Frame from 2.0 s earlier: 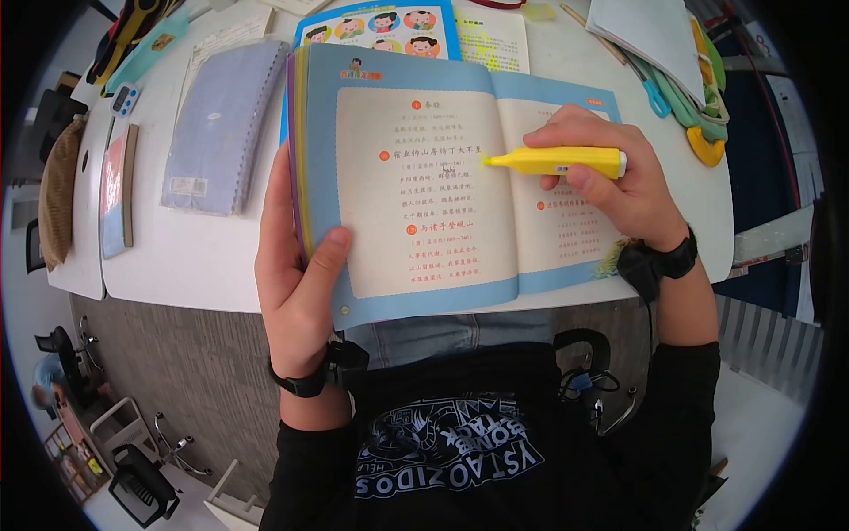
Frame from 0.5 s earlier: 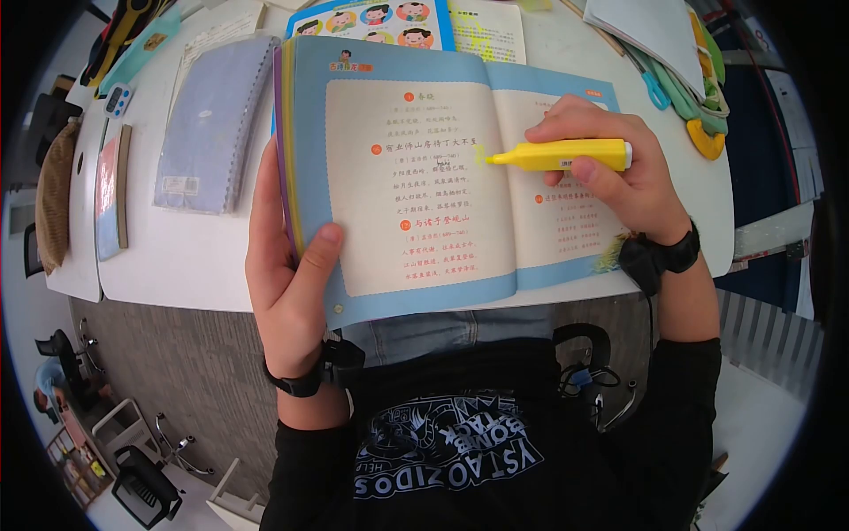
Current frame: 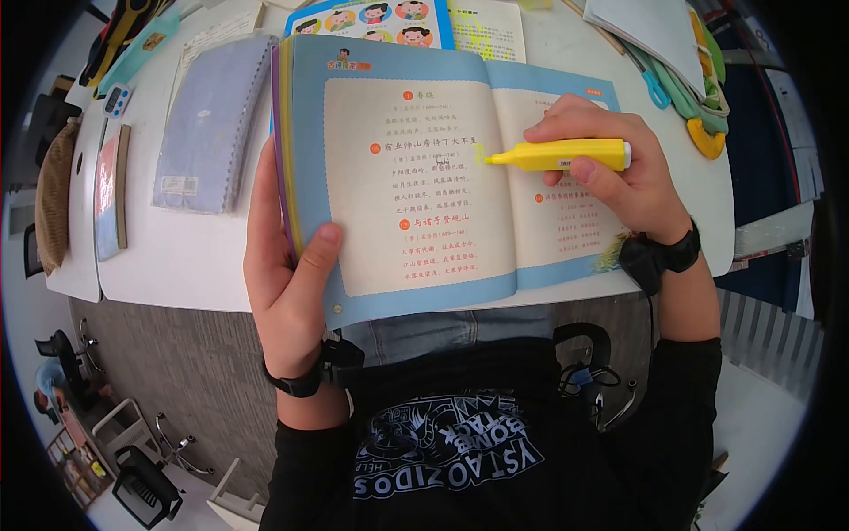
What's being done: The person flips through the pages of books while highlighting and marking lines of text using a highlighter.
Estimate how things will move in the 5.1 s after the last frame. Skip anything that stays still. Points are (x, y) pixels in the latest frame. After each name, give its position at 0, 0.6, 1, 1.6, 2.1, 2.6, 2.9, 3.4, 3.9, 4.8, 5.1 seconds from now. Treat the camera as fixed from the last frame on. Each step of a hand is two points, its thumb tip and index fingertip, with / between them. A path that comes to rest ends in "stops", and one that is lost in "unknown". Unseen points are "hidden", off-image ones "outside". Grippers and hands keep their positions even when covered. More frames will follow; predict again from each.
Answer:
right hand: (574, 171)/(534, 141) (573, 172)/(535, 141) (570, 174)/(532, 143) (572, 172)/(534, 143) (577, 165)/(539, 138) (574, 158)/(538, 128) (574, 160)/(538, 130) (574, 159)/(538, 137) (583, 163)/(545, 142) (580, 153)/(545, 132) (579, 165)/(543, 146)

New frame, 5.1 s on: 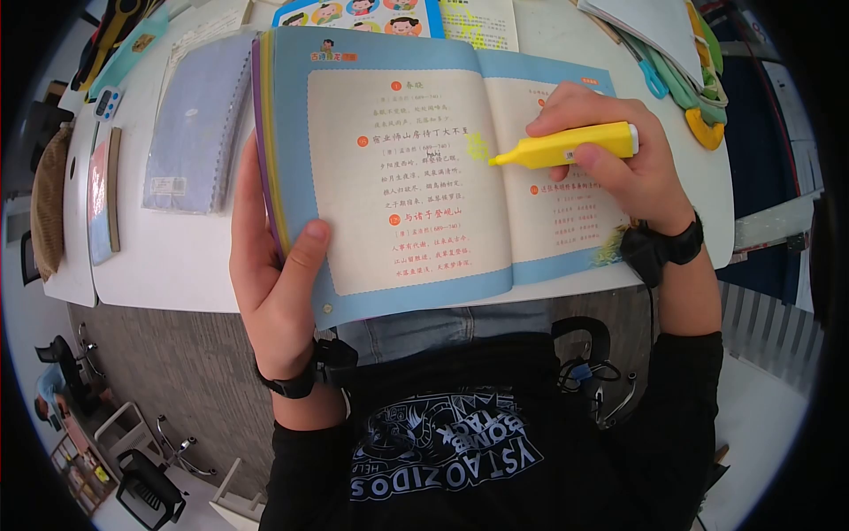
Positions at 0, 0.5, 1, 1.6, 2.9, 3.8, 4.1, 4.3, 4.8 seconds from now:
yellow highlighter: (568, 146) (574, 100) (582, 186) (563, 196) (571, 173) (566, 170) (577, 182) (576, 184) (569, 180)
right hand: (575, 155)/(538, 135) (592, 109)/(552, 78) (573, 212)/(545, 180) (561, 219)/(521, 184) (574, 193)/(535, 167) (563, 184)/(533, 164) (580, 208)/(541, 182) (576, 206)/(541, 182) (569, 199)/(533, 175)

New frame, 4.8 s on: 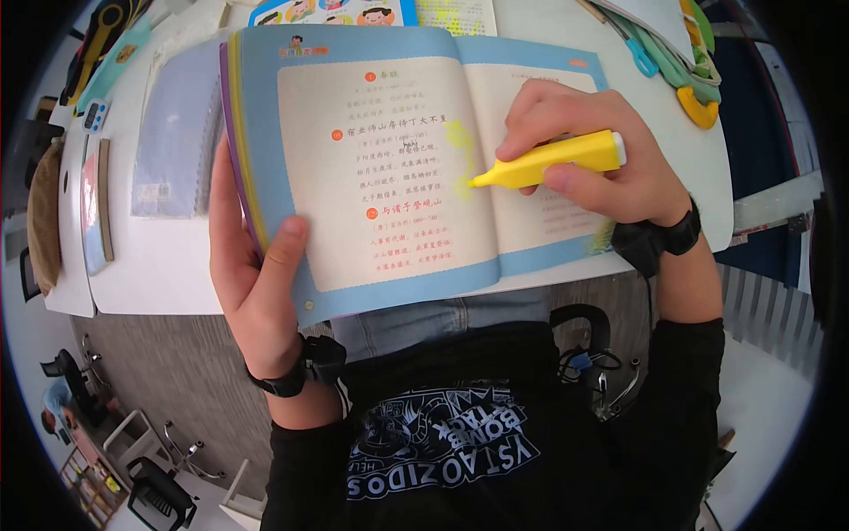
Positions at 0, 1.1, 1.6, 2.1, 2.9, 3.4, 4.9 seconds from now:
yellow highlighter: (552, 161) (555, 152) (561, 163) (563, 160) (558, 93) (581, 108) (580, 96)
right hand: (552, 181)/(513, 157) (552, 171)/(518, 156) (556, 179)/(523, 161) (554, 177)/(526, 162) (562, 114)/(526, 73) (548, 115)/(537, 93) (546, 104)/(540, 88)

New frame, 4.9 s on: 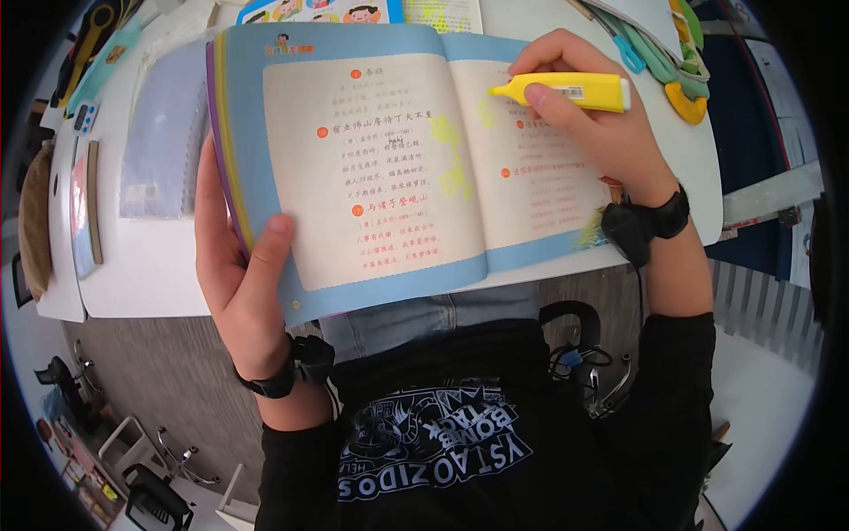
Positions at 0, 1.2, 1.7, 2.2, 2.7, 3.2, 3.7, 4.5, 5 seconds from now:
right hand: (532, 98)/(525, 82) (527, 104)/(520, 88) (529, 103)/(523, 86) (530, 100)/(525, 84) (534, 96)/(528, 84) (536, 96)/(528, 84) (534, 97)/(529, 86) (538, 100)/(532, 87) (534, 108)/(529, 99)

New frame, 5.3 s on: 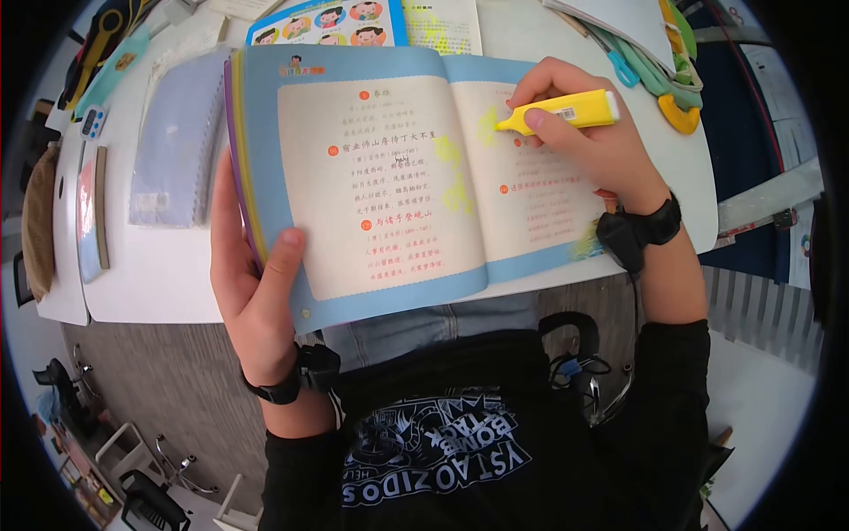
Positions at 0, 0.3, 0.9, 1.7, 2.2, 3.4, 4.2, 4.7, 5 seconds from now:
yellow highlighter: (562, 113) (563, 113) (591, 97) (571, 83) (527, 66) (539, 62) (615, 58) (603, 64) (613, 80)
open poetry book with blue-bordered pages: (415, 179) (415, 179) (414, 178) (427, 182) (425, 177) (420, 177) (436, 180) (473, 164) (452, 162)
left hand: (297, 226)/(235, 152) (297, 226)/(235, 153) (297, 225)/(235, 154) (296, 223)/(235, 153) (298, 222)/(238, 149) (296, 227)/(238, 151) (288, 229)/(233, 156) (311, 266)/(285, 140) (507, 330)/(548, 292)
right hand: (531, 122)/(526, 113) (530, 127)/(526, 113) (548, 103)/(541, 98) (548, 75)/(536, 80) (503, 70)/(488, 61) (510, 67)/(496, 64) (576, 50)/(577, 47) (565, 58)/(564, 63) (570, 78)/(578, 79)

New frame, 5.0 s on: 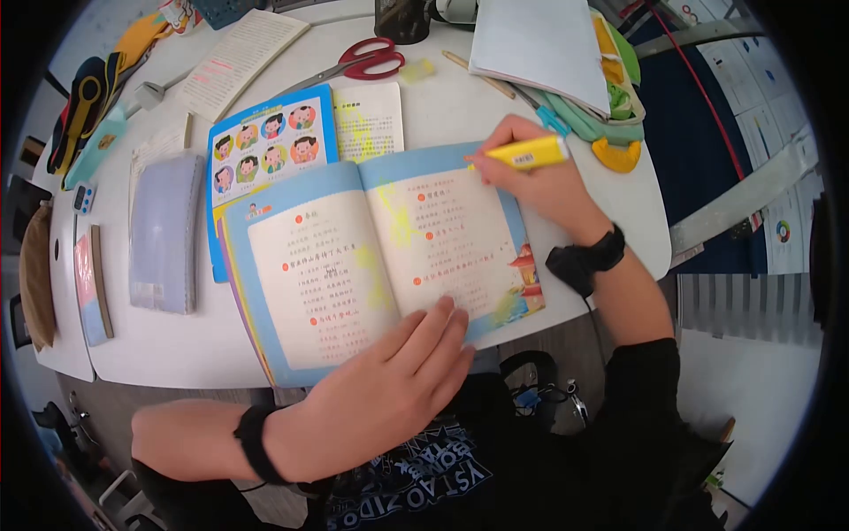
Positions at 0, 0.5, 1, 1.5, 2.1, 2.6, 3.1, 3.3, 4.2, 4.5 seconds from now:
yellow highlighter: (524, 154) (487, 163) (500, 198) (512, 180) (512, 188) (513, 193) (512, 193) (522, 191) (530, 186) (520, 152)
left hand: (426, 393)/(460, 361) (437, 344)/(480, 313) (435, 329)/(475, 306) stops
right hand: (479, 163)/(490, 160) (469, 173)/(467, 140) (481, 207)/(468, 183) (492, 194)/(487, 162) (494, 190)/(483, 168) (499, 196)/(487, 175) (500, 196)/(490, 178) (505, 194)/(498, 178) (516, 185)/(510, 174) (504, 160)/(497, 137)

